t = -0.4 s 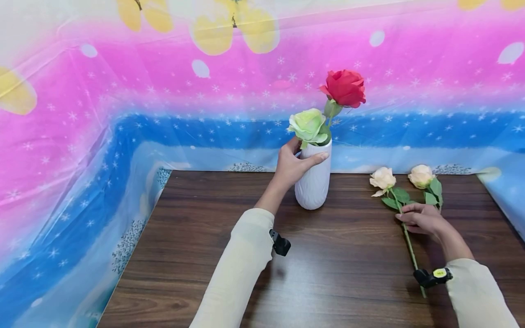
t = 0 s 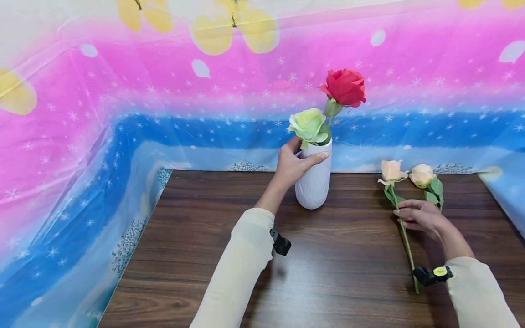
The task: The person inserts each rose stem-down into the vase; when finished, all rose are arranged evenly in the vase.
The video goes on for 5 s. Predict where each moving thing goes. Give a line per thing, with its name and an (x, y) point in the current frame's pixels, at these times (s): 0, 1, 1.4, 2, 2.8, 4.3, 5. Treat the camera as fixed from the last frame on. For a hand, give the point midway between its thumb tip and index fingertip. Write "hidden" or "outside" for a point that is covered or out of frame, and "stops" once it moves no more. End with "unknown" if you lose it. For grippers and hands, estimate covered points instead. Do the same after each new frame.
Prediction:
peach rose with light green leaves: (395, 200) (395, 183) (396, 173) (400, 154) (408, 125) (454, 55) (411, 69)
right hand: (381, 207) (381, 193) (380, 184) (381, 166) (384, 136) (412, 69) (372, 80)

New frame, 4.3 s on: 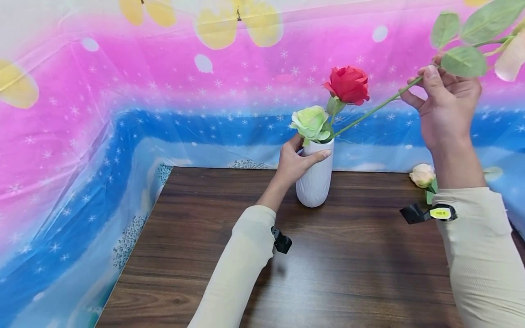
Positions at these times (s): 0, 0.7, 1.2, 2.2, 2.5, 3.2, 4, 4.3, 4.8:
peach rose with light green leaves: (459, 55) (415, 68) (387, 80) (348, 94) (352, 98) (337, 109) (346, 110) stops
right hand: (416, 68) (376, 79) (350, 93) (318, 104) (334, 94) (322, 107) (336, 116) (346, 128) (379, 153)

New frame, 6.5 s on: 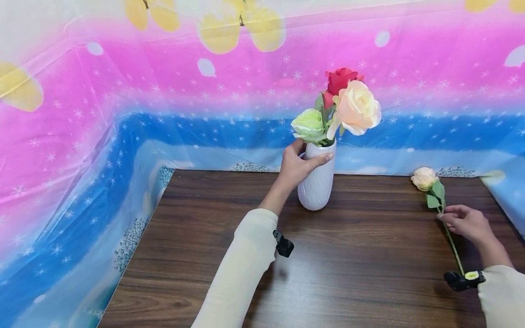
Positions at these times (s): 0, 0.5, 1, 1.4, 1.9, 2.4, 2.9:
peach rose with dark green leaves: (437, 204) (435, 202) (434, 201) (431, 177) (432, 148) (459, 103) hidden

